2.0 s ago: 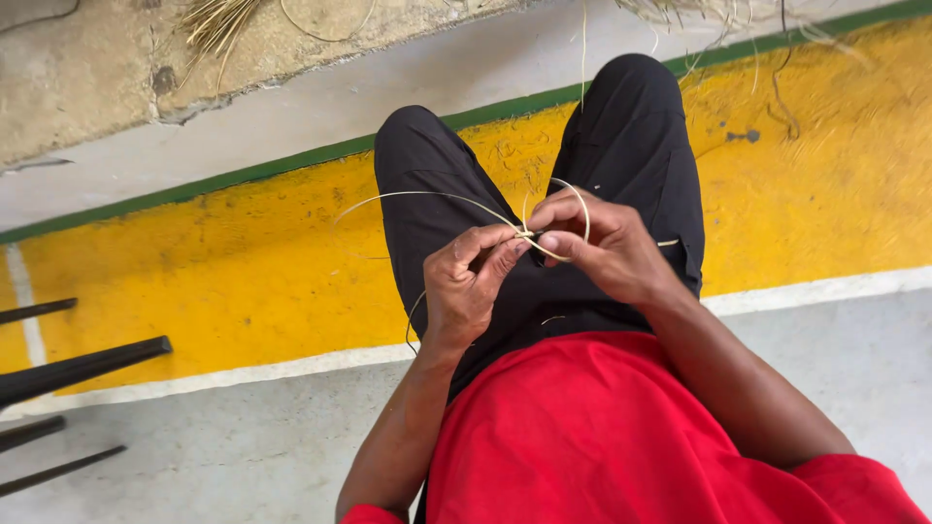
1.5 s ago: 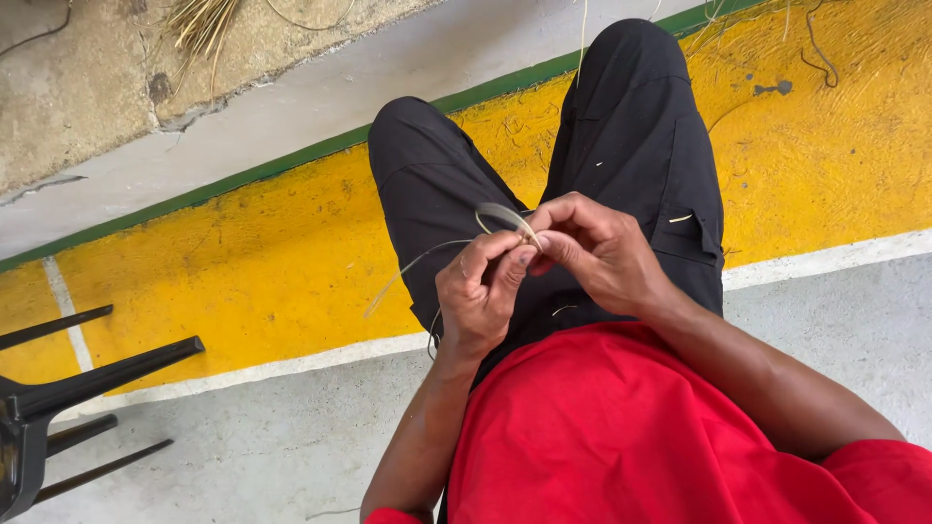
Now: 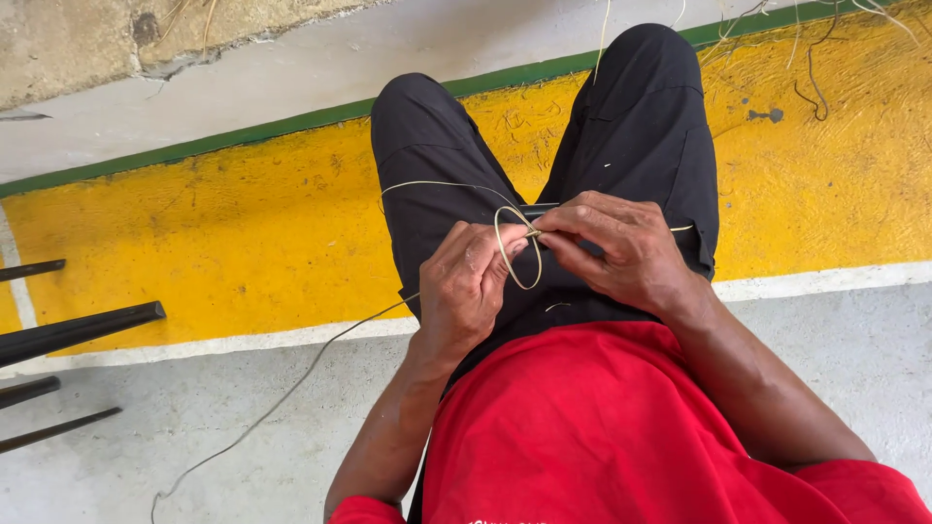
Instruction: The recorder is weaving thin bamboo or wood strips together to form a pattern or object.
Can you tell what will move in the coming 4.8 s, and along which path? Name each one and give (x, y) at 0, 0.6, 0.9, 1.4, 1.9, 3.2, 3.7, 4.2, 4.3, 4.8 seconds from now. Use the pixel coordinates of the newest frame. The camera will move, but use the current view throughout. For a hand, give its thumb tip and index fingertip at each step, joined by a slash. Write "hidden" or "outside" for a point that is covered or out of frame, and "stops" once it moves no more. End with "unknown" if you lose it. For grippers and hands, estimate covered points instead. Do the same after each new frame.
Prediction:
small woven knot with trailing strips: (532, 231) (536, 244) (536, 248) (536, 248) (533, 251) (539, 240) (531, 232) (529, 233) (530, 234) (529, 224)
left hand: (522, 241)/(521, 229) (523, 255)/(522, 238) (523, 259)/(520, 242) (526, 260)/(525, 245) (523, 258)/(523, 246) (527, 248)/(527, 235) (515, 237)/(519, 223) (509, 233)/(513, 226) (512, 234)/(517, 226) (515, 228)/(518, 217)
right hand: (544, 243)/(544, 227) (549, 253)/(544, 235) (547, 258)/(544, 241) (546, 257)/(544, 241) (547, 263)/(545, 244) (549, 248)/(544, 238) (543, 238)/(537, 231) (553, 225)/(546, 226) (549, 235)/(545, 233) (541, 233)/(545, 236)

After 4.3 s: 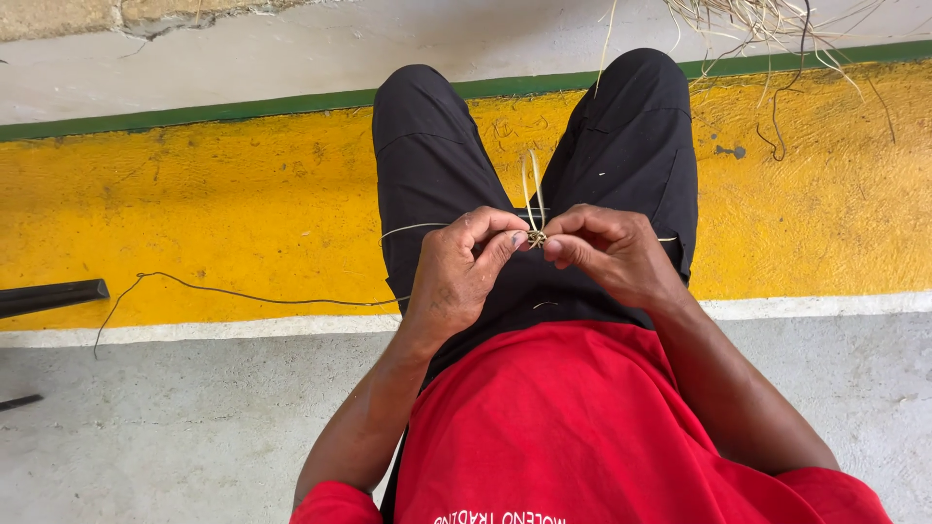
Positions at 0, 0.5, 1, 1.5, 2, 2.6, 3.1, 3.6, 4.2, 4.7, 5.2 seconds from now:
small woven knot with trailing strips: (536, 237) (535, 228) (539, 224) (545, 245) (540, 254) (561, 288) (574, 296) (580, 316) (501, 238) (485, 228) (493, 206)
left hand: (521, 235)/(525, 228) (523, 230)/(526, 220) (526, 223)/(532, 211) (535, 242)/(536, 235) (540, 256)/(545, 250) (550, 285)/(565, 273) (558, 296)/(575, 284) (562, 307)/(582, 300) (492, 247)/(505, 234) (472, 234)/(486, 218) (487, 219)/(499, 196)
right hand: (554, 241)/(548, 239) (545, 238)/(548, 242) (549, 231)/(550, 239) (551, 195)/(553, 205) (542, 238)/(566, 239) (536, 235)/(556, 255) (553, 234)/(566, 254) (541, 163)/(573, 183) outside/(571, 1) unknown

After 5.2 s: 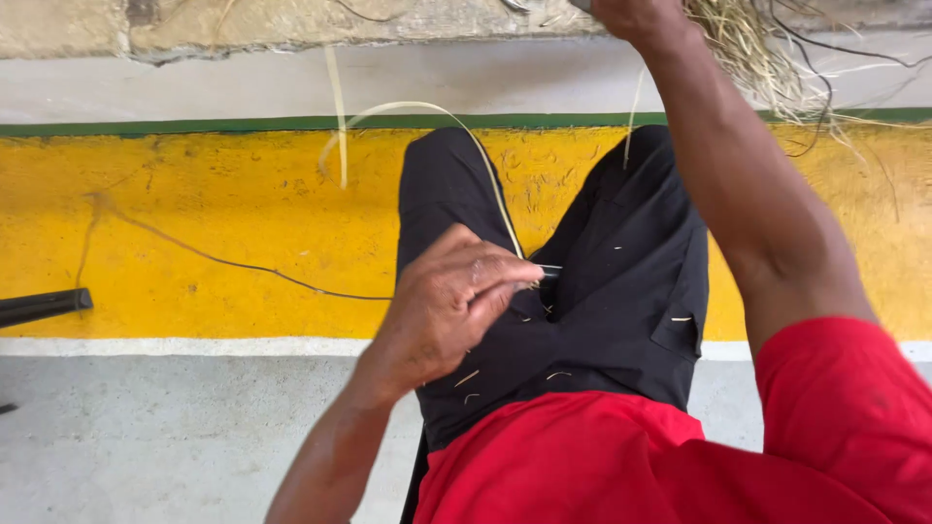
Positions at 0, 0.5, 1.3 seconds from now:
small woven knot with trailing strips: (530, 284) (594, 289) (540, 309)
wooden-handled hand tool: hidden (638, 287) (591, 321)
left hand: (522, 295)/(537, 274) (598, 290)/(620, 270) (542, 327)/(550, 296)

